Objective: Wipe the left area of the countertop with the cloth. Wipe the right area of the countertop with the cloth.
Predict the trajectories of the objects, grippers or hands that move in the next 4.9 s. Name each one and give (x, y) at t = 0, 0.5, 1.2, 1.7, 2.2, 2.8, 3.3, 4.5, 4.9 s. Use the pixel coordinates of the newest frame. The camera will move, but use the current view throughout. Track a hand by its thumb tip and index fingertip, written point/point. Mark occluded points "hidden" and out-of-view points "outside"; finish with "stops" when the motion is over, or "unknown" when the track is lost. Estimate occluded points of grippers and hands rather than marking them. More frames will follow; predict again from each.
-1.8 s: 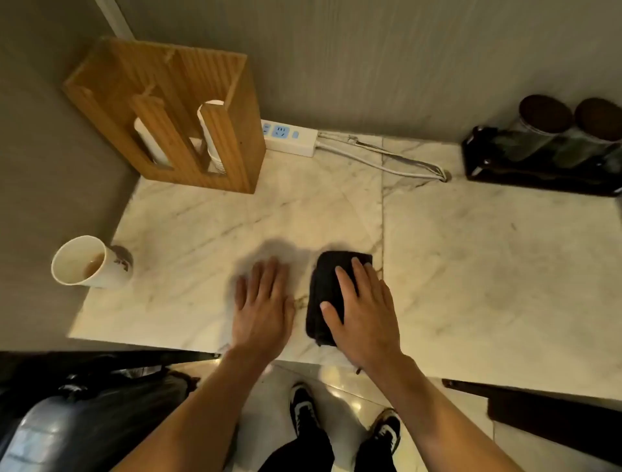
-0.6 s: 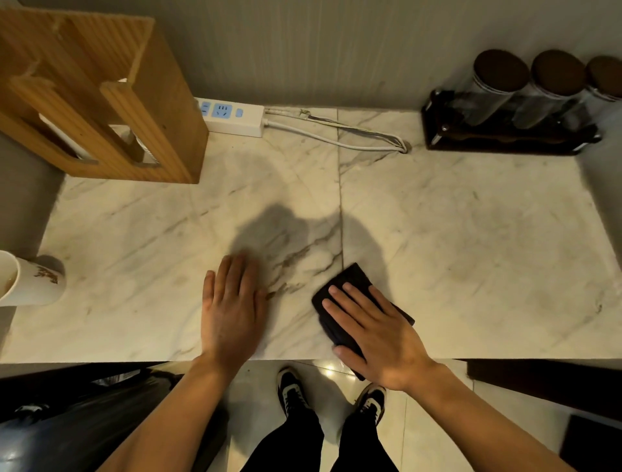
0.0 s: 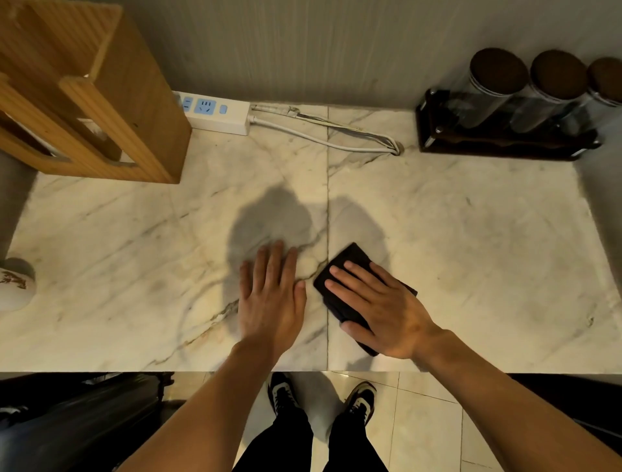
black cloth: (363, 295) (364, 244) (368, 197) (382, 199) (396, 236) (401, 299) (413, 322) (428, 264) (423, 236)
left hand: (298, 278)/(289, 246) (302, 281)/(288, 250) (302, 282)/(289, 251) (301, 281)/(289, 250) (303, 281)/(288, 249) (305, 280)/(291, 248) (350, 288)/(333, 250) (360, 284)/(343, 252) (360, 285)/(345, 252)
right hand: (343, 318)/(332, 276) (342, 261)/(335, 222) (338, 197)/(347, 164) (358, 191)/(382, 166) (370, 225)/(398, 201) (373, 290)/(401, 262) (379, 323)/(395, 283) (406, 280)/(398, 241) (400, 251)/(395, 213)

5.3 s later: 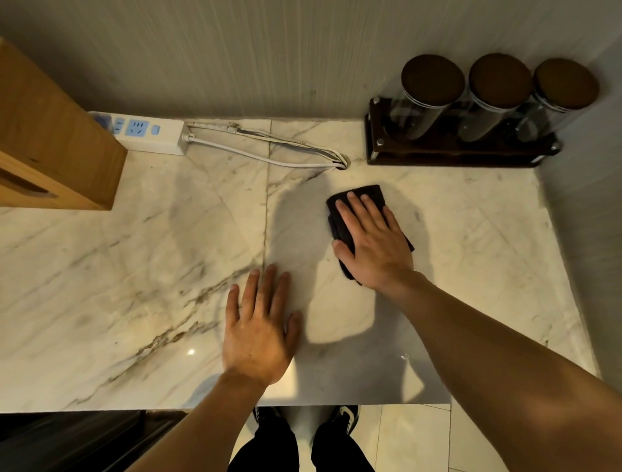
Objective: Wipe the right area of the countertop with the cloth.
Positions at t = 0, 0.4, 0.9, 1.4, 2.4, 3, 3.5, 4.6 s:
black cloth: (367, 232) (376, 210) (390, 234) (397, 278) (420, 350) (435, 318) (432, 273) (439, 205)
left hand: (295, 311)/(282, 275) (294, 310)/(283, 274) (294, 312)/(281, 276) (295, 310)/(282, 272) (332, 327)/(321, 289) (350, 316)/(335, 282) stops
right hand: (338, 236)/(343, 198) (349, 202)/(369, 173) (365, 219)/(397, 197) (370, 266)/(403, 242) (387, 356)/(397, 310) (408, 330)/(406, 287) (404, 285)/(405, 245) (414, 197)/(433, 169)

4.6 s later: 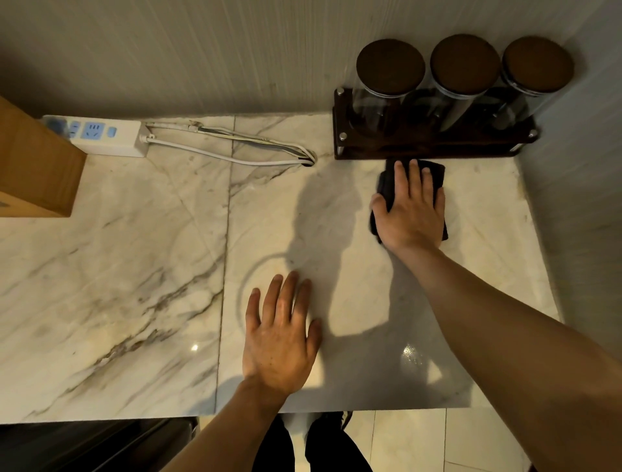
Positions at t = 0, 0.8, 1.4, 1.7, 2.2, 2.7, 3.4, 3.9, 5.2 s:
black cloth: (409, 200) (435, 286) (454, 361) (471, 360) (470, 292) (462, 222) (487, 210) (511, 289) (491, 458)
left hand: (314, 320)/(301, 284) (314, 321)/(302, 284) (321, 322)/(305, 284) (355, 331)/(342, 295) (364, 328)/(350, 292) (364, 329)/(351, 291) (365, 328)/(352, 290) (366, 329)/(352, 290) (337, 394)/(331, 346)
right hand: (382, 193)/(403, 163) (407, 274)/(440, 248) (418, 355)/(441, 313) (436, 367)/(443, 319) (440, 301)/(441, 256) (432, 226)/(438, 188) (463, 199)/(492, 175) (495, 275)/(531, 253) (505, 450)/(508, 427)

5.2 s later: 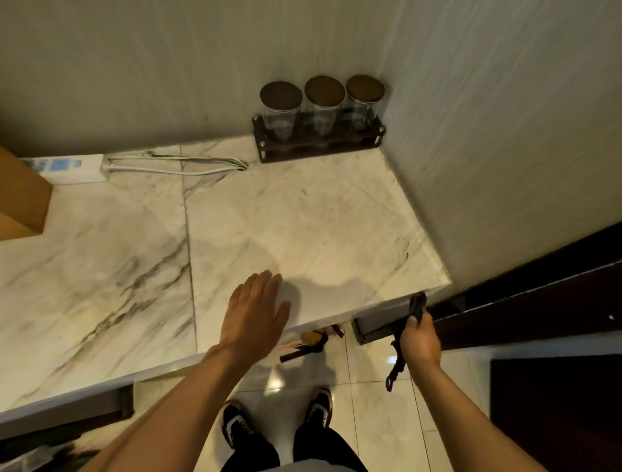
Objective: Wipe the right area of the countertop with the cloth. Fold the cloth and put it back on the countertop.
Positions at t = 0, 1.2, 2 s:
black cloth: (407, 334) (248, 317) (151, 307)
left hand: (288, 301)/(279, 276) (205, 280)/(209, 278) (116, 347)/(123, 345)
right hand: (411, 321)/(414, 312) (279, 306)/(263, 313) (170, 277)/(161, 266)

